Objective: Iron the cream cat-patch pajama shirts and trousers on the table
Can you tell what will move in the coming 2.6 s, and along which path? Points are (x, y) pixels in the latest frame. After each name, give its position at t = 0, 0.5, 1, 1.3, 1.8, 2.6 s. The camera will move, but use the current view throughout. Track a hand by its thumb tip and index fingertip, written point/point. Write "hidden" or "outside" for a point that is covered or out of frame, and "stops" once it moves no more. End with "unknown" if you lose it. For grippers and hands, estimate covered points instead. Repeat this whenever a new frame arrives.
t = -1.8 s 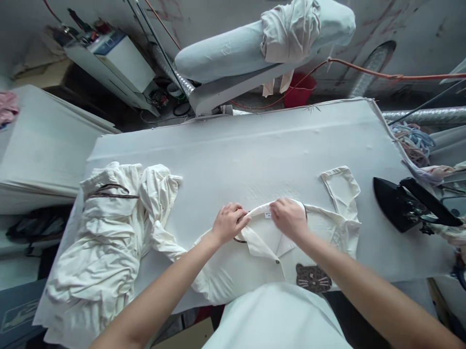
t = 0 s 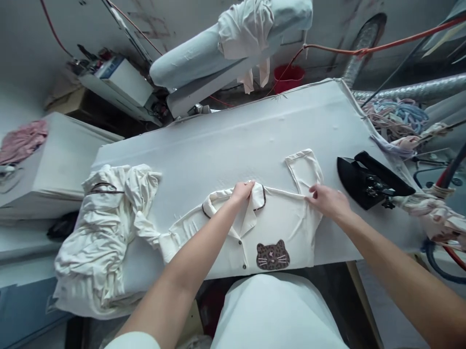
black steam iron: (368, 181) (336, 193) (277, 228) (256, 242) (244, 198) (221, 214)
cream cat-patch pajama shirt: (244, 240) (239, 239) (233, 241) (225, 243) (226, 240) (223, 243)
right hand: (309, 192)/(314, 190) (312, 196)/(322, 198) (255, 209)/(263, 217) (235, 222)/(241, 227) (221, 205)/(228, 202) (195, 205)/(207, 208)

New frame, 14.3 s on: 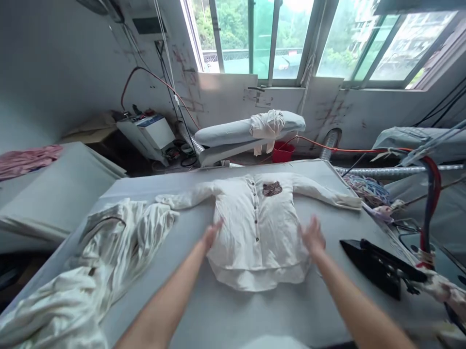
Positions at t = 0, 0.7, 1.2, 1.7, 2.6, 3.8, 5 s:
black steam iron: (375, 266) (375, 266) (375, 266) (375, 266) (388, 269) (241, 345) (301, 296)
cream cat-patch pajama shirt: (256, 228) (258, 210) (258, 217) (256, 236) (261, 238) (259, 241) (246, 235)
right hand: (306, 217)/(313, 212) (339, 189)/(333, 192) (320, 221)/(318, 223) (312, 280)/(312, 277) (370, 252)/(368, 247) (227, 328)/(241, 326) (288, 299)/(295, 301)

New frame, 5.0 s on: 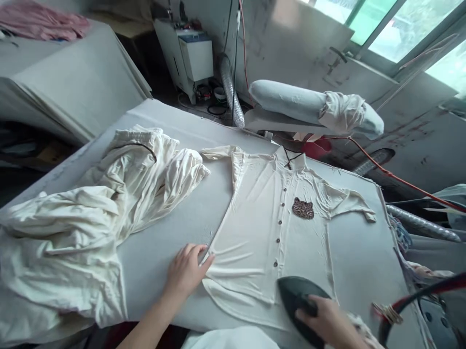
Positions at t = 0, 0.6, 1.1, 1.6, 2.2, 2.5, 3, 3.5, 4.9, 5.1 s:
black steam iron: (306, 305) (392, 274) (392, 274) (392, 274) (392, 274) (392, 274) (392, 274) (392, 274) (384, 282) (344, 283)
cream cat-patch pajama shirt: (277, 228) (270, 302) (273, 300) (266, 279) (274, 279) (272, 283) (271, 294) (271, 283) (276, 292) (276, 289)
left hand: (209, 256)/(207, 252) (179, 312)/(179, 326) (231, 246)/(237, 233) (230, 220)/(233, 219) (282, 215)/(274, 211) (256, 225)/(254, 227) (260, 246)/(259, 246) (257, 243)/(260, 235) (261, 284)/(265, 276) (291, 239)/(285, 241)
right hand: (303, 311)/(307, 314) outside/(333, 345) (302, 266)/(291, 254) (279, 214)/(274, 210) (312, 229)/(308, 222) (296, 236)/(294, 241) (294, 250)/(291, 252) (290, 253)/(285, 236) (395, 276)/(390, 276) (345, 278)/(345, 281)

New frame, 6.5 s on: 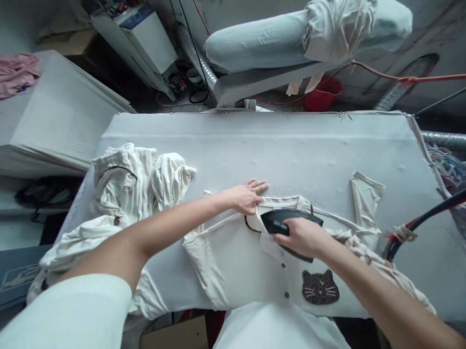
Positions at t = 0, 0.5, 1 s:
black steam iron: (291, 231) (261, 213) (276, 212)
cream cat-patch pajama shirt: (280, 264) (270, 260) (271, 262)
left hand: (254, 205)/(259, 206) (209, 232)/(201, 241) (241, 204)/(238, 202)
right hand: (267, 234)/(281, 236) (246, 204)/(255, 210) (256, 202)/(269, 212)

